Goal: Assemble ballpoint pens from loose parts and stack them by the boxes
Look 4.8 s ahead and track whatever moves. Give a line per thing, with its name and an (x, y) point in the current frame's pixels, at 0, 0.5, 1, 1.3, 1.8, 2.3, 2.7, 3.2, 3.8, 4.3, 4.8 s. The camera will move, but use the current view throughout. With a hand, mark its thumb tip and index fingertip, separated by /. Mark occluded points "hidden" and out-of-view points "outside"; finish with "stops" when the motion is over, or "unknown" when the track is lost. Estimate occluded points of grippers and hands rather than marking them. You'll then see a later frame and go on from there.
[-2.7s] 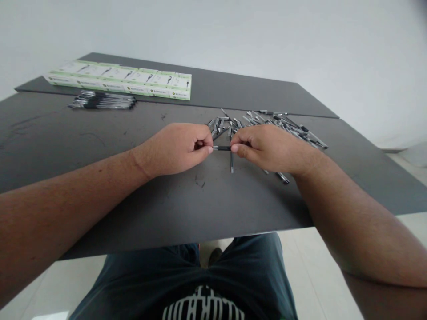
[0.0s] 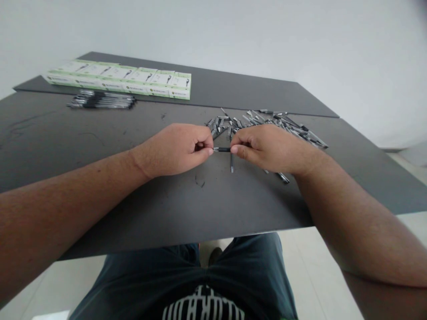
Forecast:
ballpoint pen with black grip: (226, 149) (227, 150) (227, 145) (229, 133) (229, 135) (229, 135) (229, 136) (228, 136) (229, 137) (229, 137) (226, 142)
small silver pen tip: hidden hidden hidden hidden hidden hidden (197, 145) (193, 140) (200, 136) (209, 132) (215, 140)
left hand: (208, 151)/(206, 153) (208, 151)/(206, 153) (204, 145)/(205, 145) (193, 134)/(200, 133) (198, 142)/(212, 141) (200, 147)/(206, 147) (194, 143)/(195, 146) (190, 140)/(191, 143) (203, 133)/(200, 130) (213, 133)/(203, 130) (213, 142)/(208, 140)
right hand: (232, 151)/(233, 155) (233, 152)/(234, 157) (233, 147)/(231, 152) (236, 137)/(233, 139) (235, 139)/(233, 141) (236, 140)/(234, 140) (236, 140)/(233, 140) (236, 141)/(232, 141) (236, 141)/(232, 140) (236, 141)/(231, 141) (232, 145)/(229, 145)

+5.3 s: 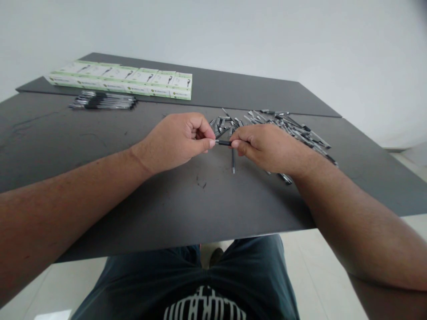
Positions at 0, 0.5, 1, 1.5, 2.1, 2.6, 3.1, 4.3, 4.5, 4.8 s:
right hand: (232, 143)/(228, 151) (233, 143)/(227, 148) (236, 151)/(232, 148) (234, 147)/(233, 152) stops

